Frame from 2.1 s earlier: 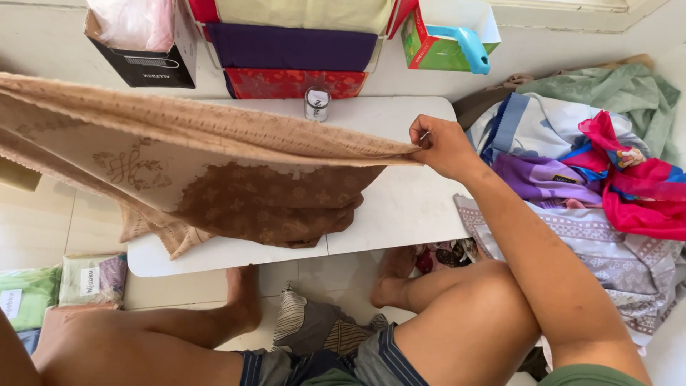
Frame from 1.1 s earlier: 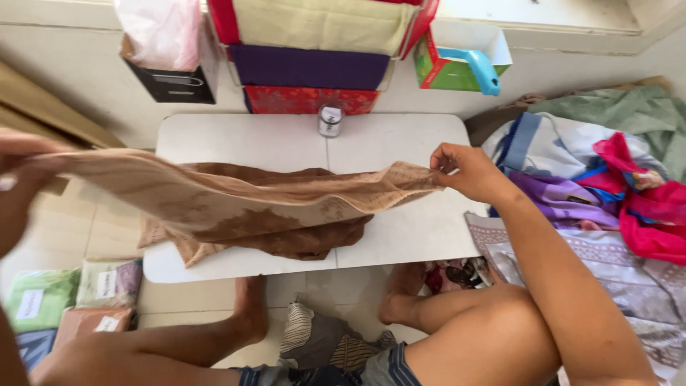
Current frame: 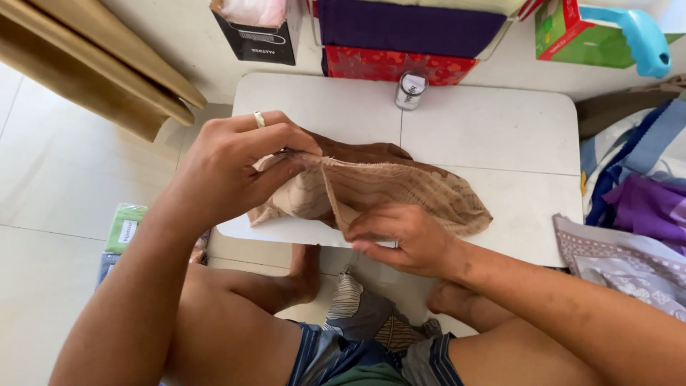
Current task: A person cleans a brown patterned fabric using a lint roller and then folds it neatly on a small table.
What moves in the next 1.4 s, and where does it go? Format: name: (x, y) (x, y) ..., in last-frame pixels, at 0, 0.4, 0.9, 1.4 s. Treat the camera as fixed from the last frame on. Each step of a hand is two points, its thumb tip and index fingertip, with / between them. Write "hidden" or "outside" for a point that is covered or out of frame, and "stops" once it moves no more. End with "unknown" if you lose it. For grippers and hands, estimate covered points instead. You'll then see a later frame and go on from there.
brown and beige patterned fabric: (364, 188) (352, 192) (344, 193) (357, 197)
left hand: (310, 166)/(308, 159) (304, 174)/(306, 166) (273, 143)/(270, 137) (271, 138)/(264, 133)
right hand: (357, 248)/(350, 237) (370, 200)/(382, 181) (393, 194)/(394, 186) (383, 240)/(385, 235)

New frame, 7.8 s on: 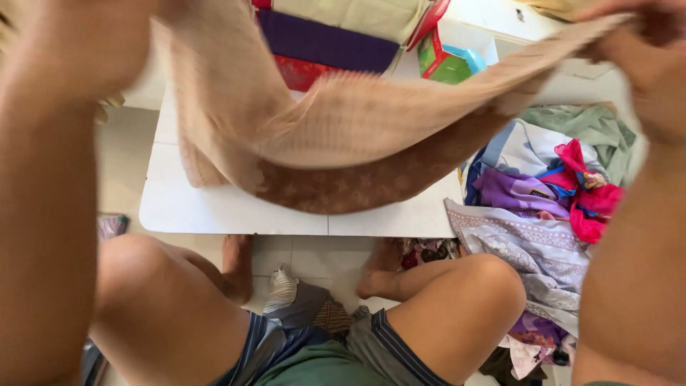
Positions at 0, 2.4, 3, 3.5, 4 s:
brown and beige patterned fabric: (343, 139) (203, 56) (212, 64) (251, 97) (283, 162)
right hand: (599, 40)/(586, 18) (417, 81)/(403, 87) (428, 97)/(414, 104) (402, 119)/(394, 118) (363, 97)/(361, 92)

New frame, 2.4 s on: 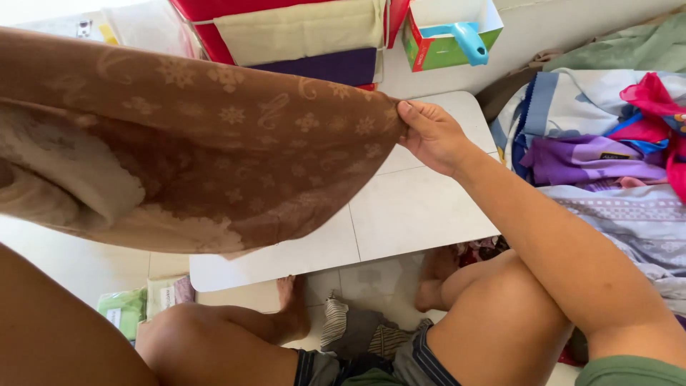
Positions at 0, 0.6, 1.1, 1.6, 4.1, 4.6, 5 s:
brown and beige patterned fabric: (198, 150) (211, 151) (244, 176) (284, 225) (306, 192) (321, 223) (323, 206)
right hand: (401, 101)/(387, 112) (417, 114)/(406, 123) (401, 139)/(396, 138) (343, 140)/(340, 135) (609, 160)/(597, 161) (477, 209)/(471, 209) (425, 135)/(427, 137)

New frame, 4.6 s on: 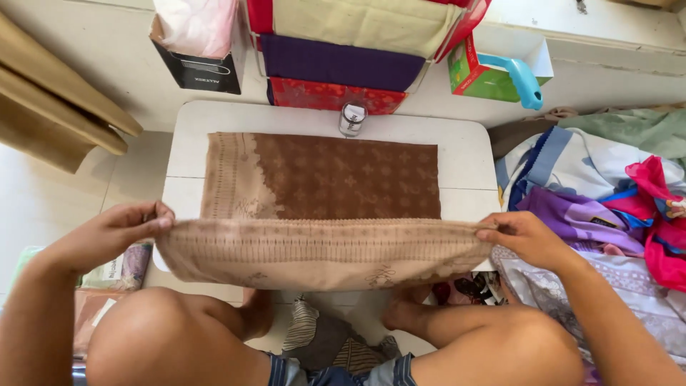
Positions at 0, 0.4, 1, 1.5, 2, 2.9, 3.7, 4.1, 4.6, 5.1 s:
brown and beige patterned fabric: (324, 214) (323, 193) (310, 195) stops
blue lint roller: (516, 72) (516, 72) (516, 72) (516, 72) (467, 112) (428, 166) (348, 148) (327, 183) (266, 129) (234, 166)
left hand: (161, 219)/(171, 229) (203, 131)/(199, 134) (269, 226)/(266, 179) (235, 254)/(237, 195) (224, 201)/(221, 177) (257, 214)/(259, 188) (252, 215)/(257, 187) (227, 206)/(232, 175) (222, 199)/(219, 172) (213, 174)/(210, 156)
right hand: (484, 235)/(477, 234) (444, 148)/(445, 149) (396, 226)/(401, 180) (401, 246)/(397, 197) (474, 119)/(510, 81) (431, 193)/(439, 167) (355, 172)/(361, 149) (348, 202)/(346, 182) (291, 147)/(282, 125) (269, 177)/(252, 162)

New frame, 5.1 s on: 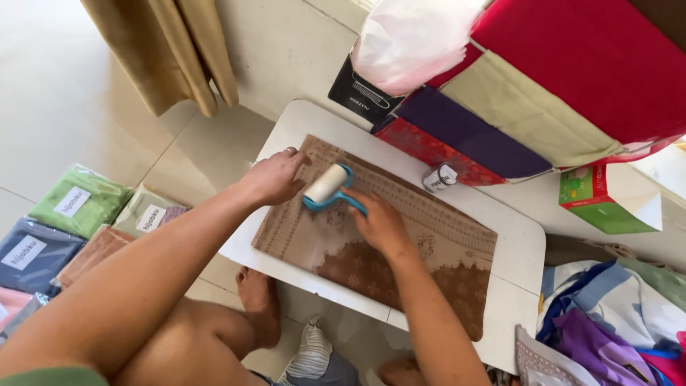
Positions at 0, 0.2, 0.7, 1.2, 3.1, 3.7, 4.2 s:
blue lint roller: (334, 193) (313, 160) (318, 169) (489, 254) (450, 300) (290, 209) (441, 293)
left hand: (300, 185)/(303, 166) (295, 184)/(296, 178) (279, 218)/(289, 206) (270, 208)/(278, 200) (251, 223)/(255, 222) (263, 192)/(275, 188) (260, 218)/(273, 219)
right hand: (354, 214)/(343, 192) (331, 186)/(321, 165) (341, 188)/(330, 169) (517, 275)/(499, 253) (474, 320)/(462, 297) (309, 227)/(301, 206) (465, 317)/(455, 288)

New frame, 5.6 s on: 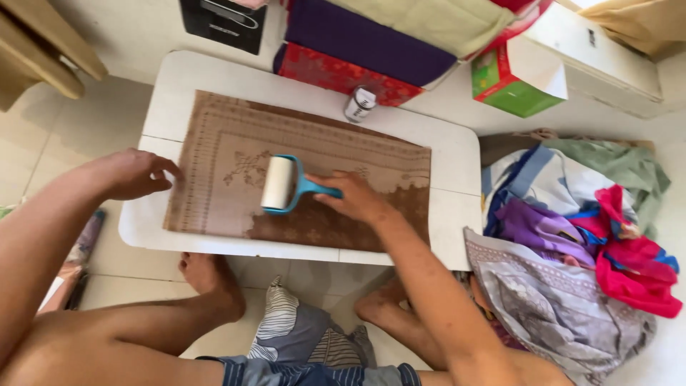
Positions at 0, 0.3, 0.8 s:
blue lint roller: (294, 184) (418, 212) (420, 227)
left hand: (166, 185)/(178, 180) (181, 183)/(179, 182) (202, 187)/(201, 178)
right hand: (319, 198)/(307, 176) (435, 225)/(430, 207) (428, 252)/(436, 227)

